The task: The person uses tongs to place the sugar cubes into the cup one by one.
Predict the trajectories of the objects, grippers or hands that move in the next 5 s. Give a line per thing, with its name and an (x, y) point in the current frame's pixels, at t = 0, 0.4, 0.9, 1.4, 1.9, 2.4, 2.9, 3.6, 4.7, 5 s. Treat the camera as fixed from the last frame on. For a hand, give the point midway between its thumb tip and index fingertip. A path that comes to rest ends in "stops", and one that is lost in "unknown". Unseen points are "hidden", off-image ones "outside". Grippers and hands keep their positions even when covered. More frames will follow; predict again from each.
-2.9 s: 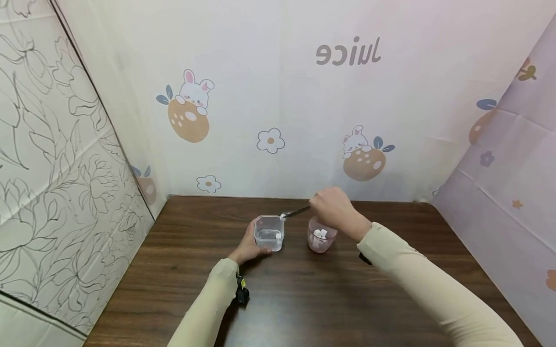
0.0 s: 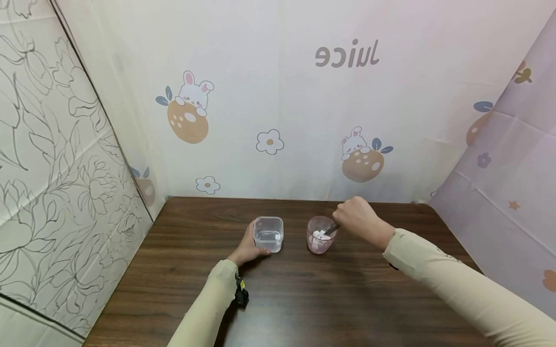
metal tongs: (332, 229) (322, 218) (297, 214) (282, 221) (278, 228) (278, 232) (277, 234) (276, 233) (291, 218) (309, 213)
white sugar cube: (278, 237) (278, 237) (278, 237) (278, 237) (278, 237) (278, 237) (278, 237) (278, 238) (285, 222) (303, 217)
right hand: (355, 217) (350, 208) (325, 209) (304, 213) (297, 219) (292, 221) (291, 222) (291, 222) (319, 211) (339, 207)

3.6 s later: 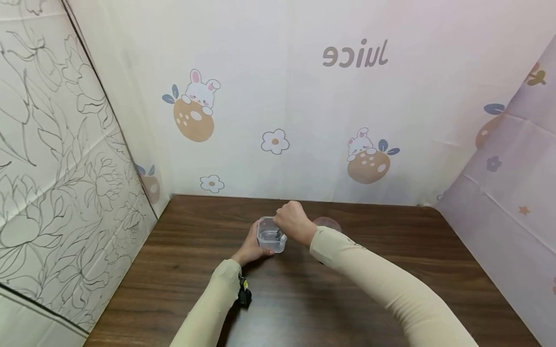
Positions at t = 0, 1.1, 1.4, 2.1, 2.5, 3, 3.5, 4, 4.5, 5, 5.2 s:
metal tongs: (280, 233) (295, 218) (314, 214) (333, 226) (332, 230) (333, 226) (317, 215) (289, 224) (283, 234) stops
white sugar cube: (282, 238) (290, 223) (308, 218) (323, 235) (321, 235) (321, 235) hidden hidden hidden hidden hidden
right hand: (296, 222) (324, 212) (344, 209) (362, 219) (360, 223) (360, 219) (345, 210) (314, 217) (301, 223) (292, 223) (290, 223)

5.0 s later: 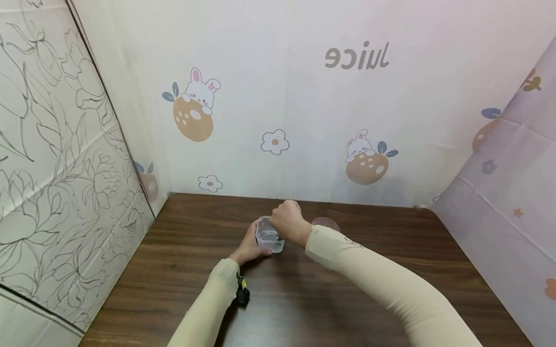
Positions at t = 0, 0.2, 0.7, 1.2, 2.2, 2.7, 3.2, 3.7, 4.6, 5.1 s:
metal tongs: (279, 237) (279, 237) (280, 236) (280, 235) (311, 215) (328, 217) (331, 226) (328, 230) (333, 226) (324, 253)
white sugar cube: hidden hidden hidden (283, 239) (304, 220) (321, 221) (323, 234) (321, 237) hidden hidden
right hand: (292, 224) (290, 224) (291, 227) (295, 226) (338, 210) (356, 207) (358, 216) (356, 222) (363, 230) (348, 255)

